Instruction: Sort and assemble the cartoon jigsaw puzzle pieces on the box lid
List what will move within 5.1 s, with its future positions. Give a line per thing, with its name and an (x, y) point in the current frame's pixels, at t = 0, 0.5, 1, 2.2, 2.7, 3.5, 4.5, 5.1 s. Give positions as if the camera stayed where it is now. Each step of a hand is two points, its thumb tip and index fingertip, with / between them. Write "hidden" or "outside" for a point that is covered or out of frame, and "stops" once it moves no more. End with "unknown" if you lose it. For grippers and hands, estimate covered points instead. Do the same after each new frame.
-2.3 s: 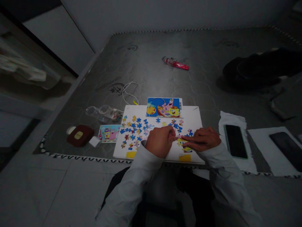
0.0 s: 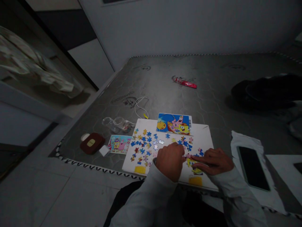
left hand: (185, 159)/(182, 156) (185, 158)/(183, 156) (184, 157)/(183, 155) (184, 156)/(184, 157) (185, 157)/(186, 155) (185, 154)/(186, 155) stops

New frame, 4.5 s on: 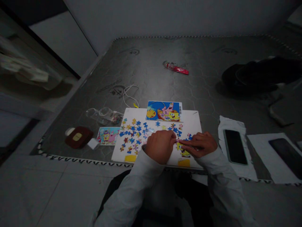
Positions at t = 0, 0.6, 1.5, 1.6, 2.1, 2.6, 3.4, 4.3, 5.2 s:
left hand: (175, 139)/(175, 140) (175, 139)/(175, 140) (175, 142)/(177, 140) (175, 142)/(177, 141) (179, 141)/(180, 140) (173, 138)/(173, 135) (153, 132)/(156, 131) (153, 135)/(154, 132) (165, 142)/(171, 137)
right hand: (182, 145)/(180, 141) (182, 145)/(179, 141) (181, 145)/(178, 141) (181, 145)/(179, 141) (181, 145)/(180, 143) (181, 145)/(179, 141) (184, 144)/(182, 141) (188, 139)/(183, 141) (187, 135)/(184, 133)

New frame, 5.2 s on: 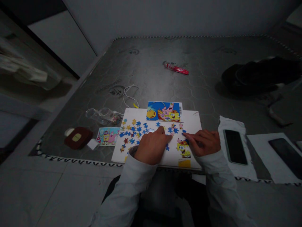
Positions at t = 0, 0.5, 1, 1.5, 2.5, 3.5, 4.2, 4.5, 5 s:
left hand: (166, 142)/(171, 138) (160, 146)/(166, 139) (161, 146)/(167, 139) (137, 133)/(142, 128) (143, 146)/(142, 141) (145, 146)/(144, 145) (149, 138)/(153, 135) (155, 144)/(155, 139) (161, 148)/(157, 138)

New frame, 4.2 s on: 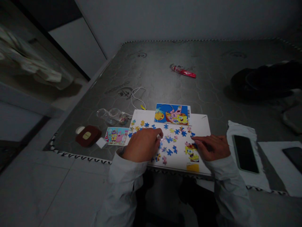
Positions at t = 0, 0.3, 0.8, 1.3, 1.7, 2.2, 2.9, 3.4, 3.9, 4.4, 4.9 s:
left hand: (158, 139)/(162, 137) (164, 146)/(164, 141) (169, 150)/(166, 140) (178, 152)/(174, 139) (182, 145)/(183, 141) (173, 142)/(175, 140) (153, 144)/(154, 141) (145, 147)/(145, 142) (147, 143)/(146, 143) (173, 138)/(175, 138) (155, 133)/(158, 132)
right hand: (194, 140)/(193, 139) (195, 140)/(193, 139) (195, 140)/(193, 139) (194, 142)/(193, 138) (189, 145)/(187, 142) (184, 146)/(183, 143) (187, 139)/(188, 139) (186, 140)/(188, 140) (186, 140)/(187, 140) (194, 137)/(190, 138) (192, 137)/(189, 139)

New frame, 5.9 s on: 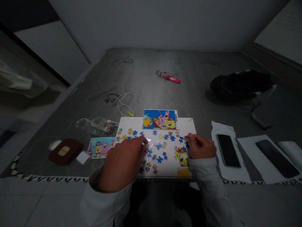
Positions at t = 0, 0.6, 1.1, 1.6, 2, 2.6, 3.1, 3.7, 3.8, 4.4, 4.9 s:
yellow jigsaw puzzle piece: hidden hidden hidden hidden hidden hidden hidden (170, 155) (173, 158) (177, 155) (179, 155)
left hand: (141, 147)/(145, 146) (129, 152)/(135, 152) (130, 153)/(133, 150) (145, 164)/(137, 159) (140, 161)/(139, 157) (139, 161)/(137, 156) (137, 157)/(139, 156) (163, 160)/(169, 159) (165, 164)/(171, 161) (174, 156)/(175, 159) (175, 155)/(173, 159)
right hand: (189, 134)/(186, 138) (189, 135)/(187, 137) (189, 135)/(189, 135) (188, 134)/(188, 134) (188, 134)/(186, 137) (188, 135)/(186, 137) (188, 134)/(186, 137) (186, 135)/(184, 141) (186, 135)/(184, 141) (181, 147)/(181, 151) (180, 159)/(180, 152)

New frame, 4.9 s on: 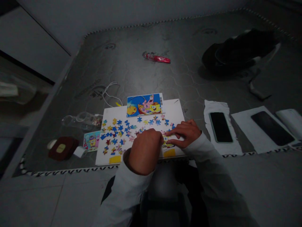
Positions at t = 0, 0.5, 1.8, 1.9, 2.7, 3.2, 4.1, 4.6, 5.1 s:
left hand: (159, 138)/(160, 142) (161, 141)/(161, 144) (162, 144)/(156, 144) (161, 144)/(157, 145) (158, 141)/(154, 144) (143, 143)/(140, 145) (126, 143)/(123, 144) (114, 142)/(111, 144) (117, 140)/(115, 142)
right hand: (165, 142)/(166, 135) (165, 141)/(166, 135) (165, 140)/(165, 136) (165, 140)/(165, 136) (165, 140)/(165, 136) (165, 139)/(167, 139) (186, 117)/(184, 127) (183, 117)/(183, 128) (183, 118)/(183, 130)

